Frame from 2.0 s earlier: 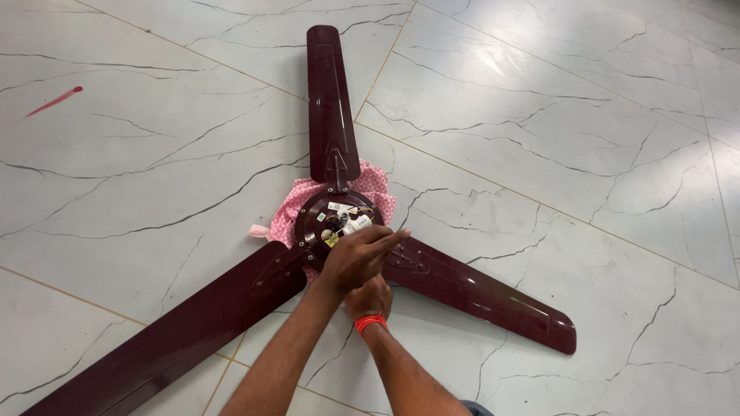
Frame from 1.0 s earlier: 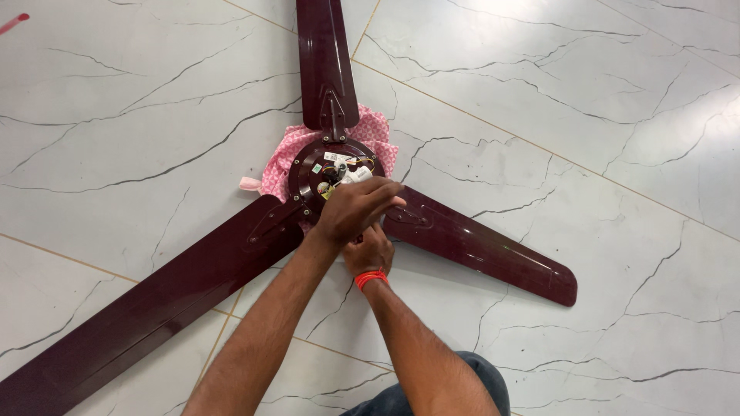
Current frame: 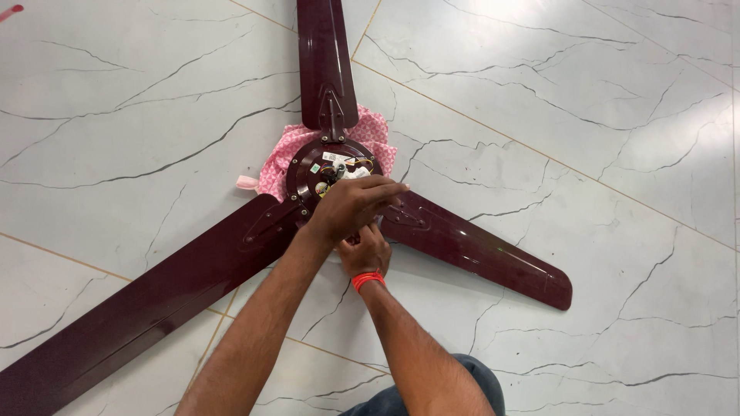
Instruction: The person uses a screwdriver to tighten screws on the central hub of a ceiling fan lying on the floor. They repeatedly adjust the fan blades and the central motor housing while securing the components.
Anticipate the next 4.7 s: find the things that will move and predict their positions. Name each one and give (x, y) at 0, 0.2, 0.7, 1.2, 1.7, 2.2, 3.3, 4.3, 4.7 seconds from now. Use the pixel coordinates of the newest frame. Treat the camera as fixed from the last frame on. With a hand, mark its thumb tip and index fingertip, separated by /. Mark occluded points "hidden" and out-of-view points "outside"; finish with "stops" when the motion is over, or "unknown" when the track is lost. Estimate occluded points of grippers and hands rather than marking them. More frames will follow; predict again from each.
small screwdriver: hidden hidden (402, 204) (400, 205) (396, 203) hidden (371, 174) (292, 203) (294, 199)
left hand: (397, 204)/(410, 185) (396, 203)/(407, 181) (397, 206)/(418, 190) (399, 207)/(415, 185) (399, 207)/(409, 188) (400, 206)/(412, 187) (372, 178)/(379, 148) (297, 212)/(291, 195) (300, 208)/(291, 192)

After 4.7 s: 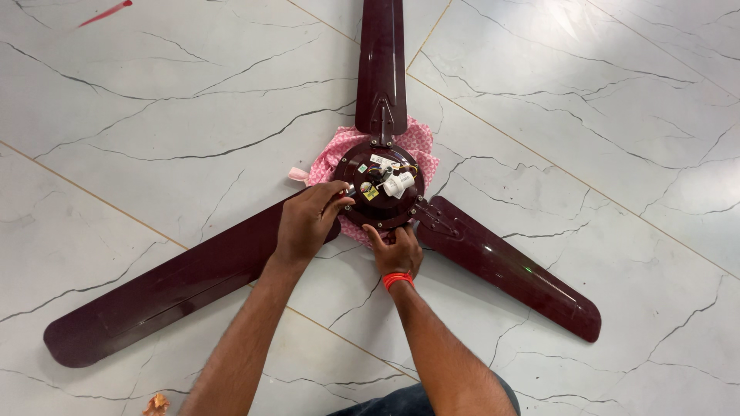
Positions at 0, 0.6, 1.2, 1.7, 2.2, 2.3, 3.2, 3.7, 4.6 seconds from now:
small screwdriver: (346, 191) (360, 198) hidden hidden hidden hidden hidden hidden hidden
left hand: (350, 199)/(344, 184) (362, 210)/(361, 193) (348, 205)/(343, 205) (363, 210)/(360, 200) (355, 204)/(353, 202) (346, 209)/(347, 205) (360, 203)/(363, 199) (360, 203)/(361, 198) (362, 197)/(361, 196)

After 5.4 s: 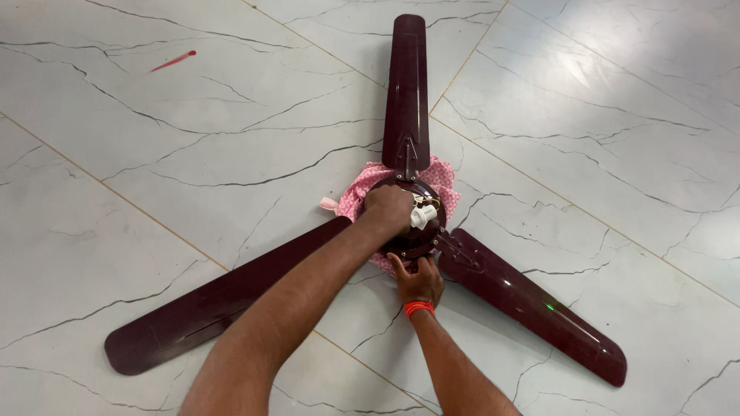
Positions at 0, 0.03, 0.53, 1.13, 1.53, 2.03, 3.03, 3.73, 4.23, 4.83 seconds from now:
small screwdriver: hidden hidden (384, 205) (373, 223) (369, 228) (368, 221) (376, 218) (377, 222) stops
left hand: (403, 220)/(400, 211) (400, 221)/(397, 210) (386, 204)/(393, 205) (361, 232)/(376, 214) (377, 239)/(376, 214) (365, 234)/(367, 217) (368, 224)/(383, 206) (366, 227)/(387, 212) (385, 231)/(386, 205) (376, 237)/(393, 214)

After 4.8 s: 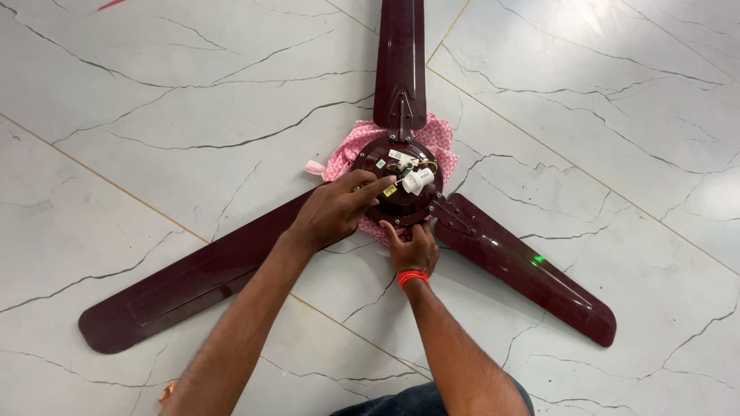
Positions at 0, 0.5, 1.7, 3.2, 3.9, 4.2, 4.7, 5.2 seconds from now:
small screwdriver: (375, 190) (375, 180) (376, 184) (350, 168) (356, 176) (366, 182) hidden hidden
left hand: (370, 203)/(390, 178) (368, 192)/(387, 169) (382, 195)/(385, 171) (357, 172)/(349, 150) (362, 176)/(355, 156) (369, 194)/(359, 175) (365, 186)/(362, 188) (368, 184)/(366, 181)

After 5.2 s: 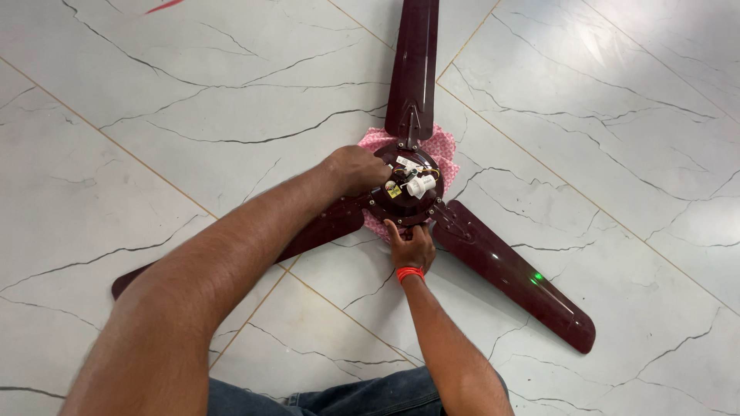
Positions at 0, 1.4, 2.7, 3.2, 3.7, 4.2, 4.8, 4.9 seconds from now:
left hand: (371, 181)/(369, 178) (369, 179)/(366, 178) (390, 129)/(377, 160) (379, 165)/(391, 157) (383, 180)/(401, 162) (372, 168)/(386, 151) (378, 173)/(381, 155) (379, 169)/(382, 151)

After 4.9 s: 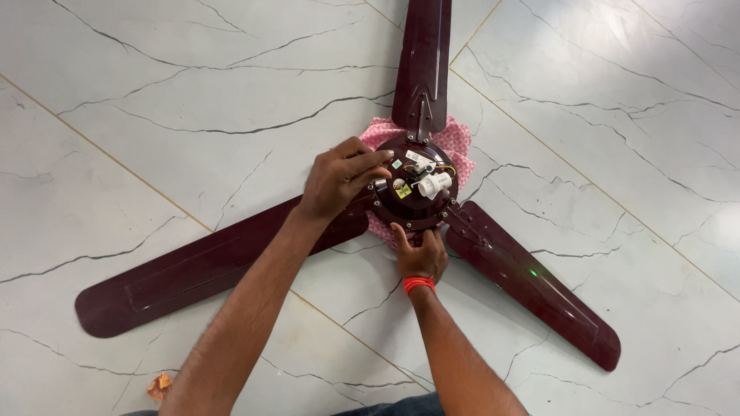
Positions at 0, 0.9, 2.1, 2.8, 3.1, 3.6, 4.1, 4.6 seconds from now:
left hand: (386, 172)/(390, 152) (393, 181)/(401, 151) (389, 175)/(391, 148) (399, 183)/(408, 165) (396, 176)/(403, 156) (392, 175)/(391, 156) (396, 186)/(405, 157) (391, 183)/(395, 156)

